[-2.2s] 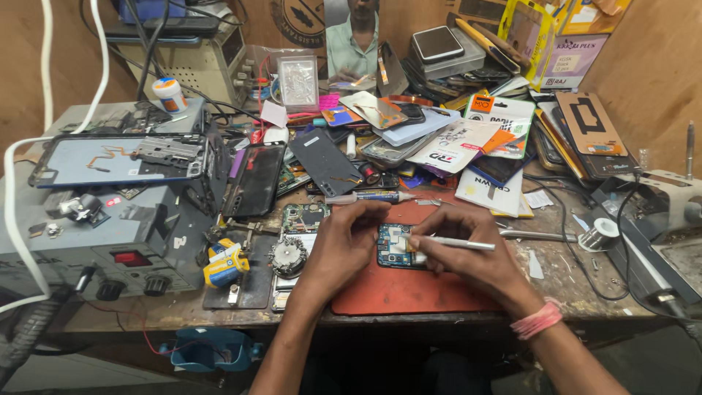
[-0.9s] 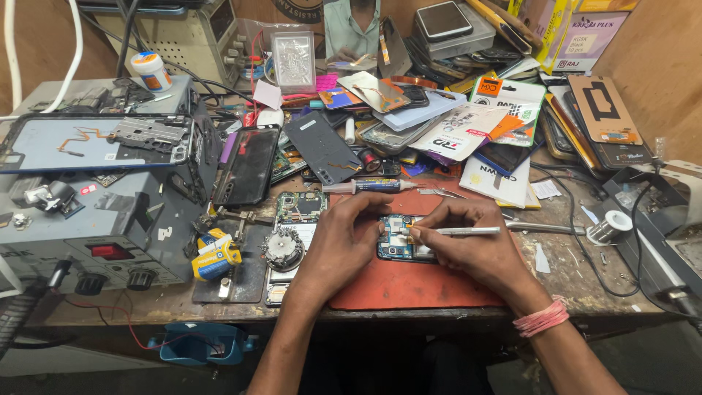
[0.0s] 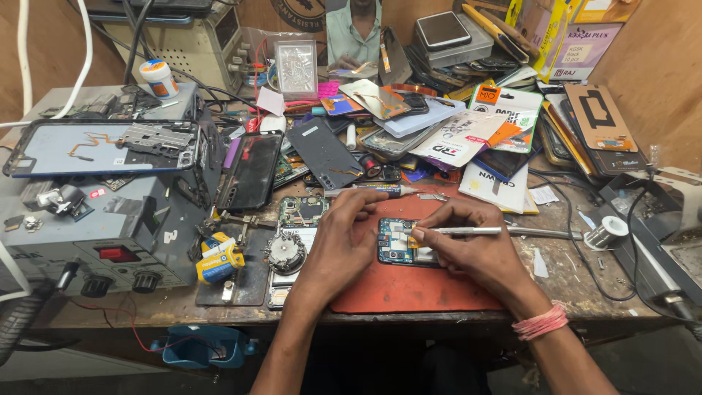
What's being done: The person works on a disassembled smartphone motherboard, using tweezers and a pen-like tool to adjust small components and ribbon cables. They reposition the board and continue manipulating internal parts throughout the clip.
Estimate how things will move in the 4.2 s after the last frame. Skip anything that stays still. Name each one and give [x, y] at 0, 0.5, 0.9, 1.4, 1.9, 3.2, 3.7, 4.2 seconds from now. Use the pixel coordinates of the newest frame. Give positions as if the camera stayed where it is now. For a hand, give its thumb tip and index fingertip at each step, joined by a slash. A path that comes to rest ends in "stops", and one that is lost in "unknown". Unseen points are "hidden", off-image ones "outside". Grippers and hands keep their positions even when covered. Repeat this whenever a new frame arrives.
silver pen-like precision knife: [454, 230] [442, 224] stops

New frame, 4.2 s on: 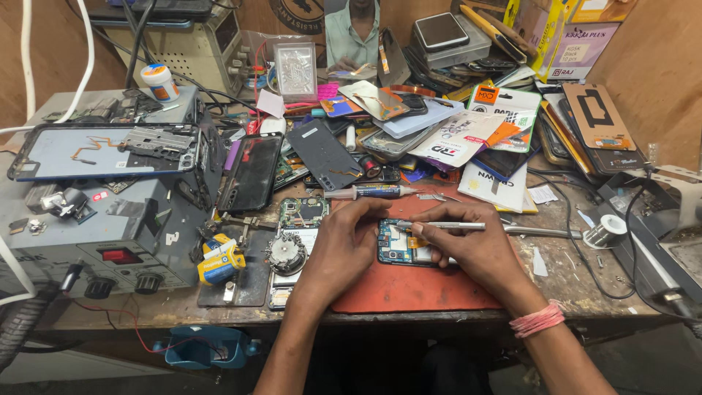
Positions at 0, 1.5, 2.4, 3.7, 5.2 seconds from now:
silver pen-like precision knife: [439, 225] [437, 228] [442, 228] [448, 232] [447, 242]
right hand: [418, 228]/[414, 225] [414, 234]/[409, 227] [419, 234]/[416, 229] [421, 239]/[420, 237] [419, 253]/[421, 253]

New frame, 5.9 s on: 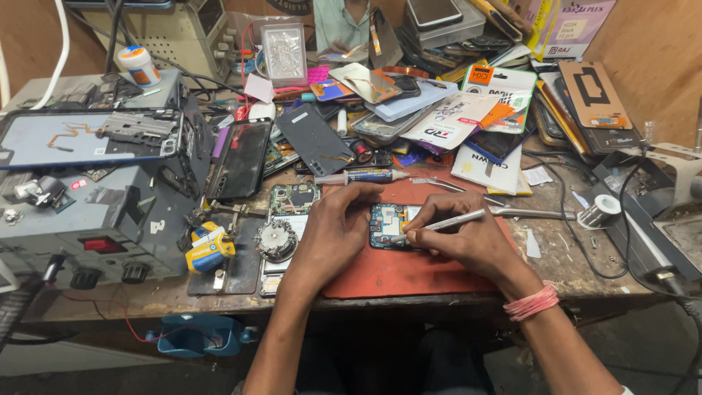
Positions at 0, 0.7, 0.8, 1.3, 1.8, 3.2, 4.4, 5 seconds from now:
silver pen-like precision knife: [441, 225] [442, 225] [442, 224] [436, 224] [435, 226] [435, 217] stops
right hand: [413, 236]/[418, 236] [413, 237]/[417, 236] [414, 236]/[417, 234] [409, 236]/[409, 233] [408, 236]/[407, 233] [409, 225]/[410, 223] [412, 215]/[408, 212] [413, 213]/[409, 212]

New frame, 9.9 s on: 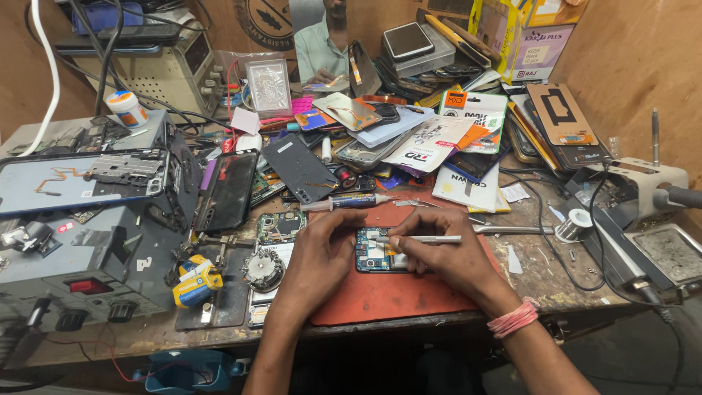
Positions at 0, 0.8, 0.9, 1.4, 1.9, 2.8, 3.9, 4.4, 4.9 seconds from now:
silver pen-like precision knife: [421, 239] [448, 221] [451, 221] [442, 204] [416, 212] [464, 229] stops
metal tweezers: [512, 229] [512, 229] [512, 229] [512, 229] [512, 229] [414, 208] [350, 206] [358, 225] [365, 214]
opened smartphone with exposed blue motherboard: [388, 251] [404, 248] [405, 249] [402, 253] [401, 252] [394, 253] [381, 256] stops
left hand: [348, 241]/[360, 214] [387, 275]/[364, 218] [385, 275]/[366, 217] [381, 278]/[358, 226] [382, 277]/[360, 226] [378, 280]/[327, 168] stops
right hand: [394, 243]/[394, 241] [420, 213]/[420, 212] [423, 211]/[422, 208] [436, 203]/[430, 187] [422, 218]/[415, 204] [410, 217]/[408, 202] [354, 229]/[354, 209] [365, 239]/[358, 226] [365, 243]/[359, 228]

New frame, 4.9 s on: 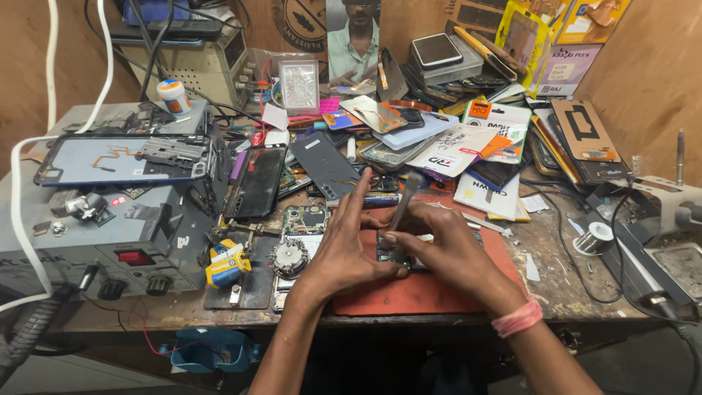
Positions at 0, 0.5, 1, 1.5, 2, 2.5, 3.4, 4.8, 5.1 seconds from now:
metal tweezers: [403, 206] [416, 194] [428, 202] [414, 207] [438, 201] [439, 199] [434, 205] [443, 201] [443, 201]
left hand: [404, 275]/[364, 167] [402, 276]/[369, 171] [405, 278]/[375, 174] [405, 274]/[378, 175] [387, 249]/[377, 181] [382, 242]/[367, 246] [394, 246]/[380, 235] [392, 243]/[374, 237] [395, 242]/[379, 229]
right hand: [393, 238]/[388, 223] [400, 217]/[401, 207] [412, 226]/[412, 219] [394, 235]/[392, 225] [409, 221]/[409, 212] [412, 214]/[412, 207] stops

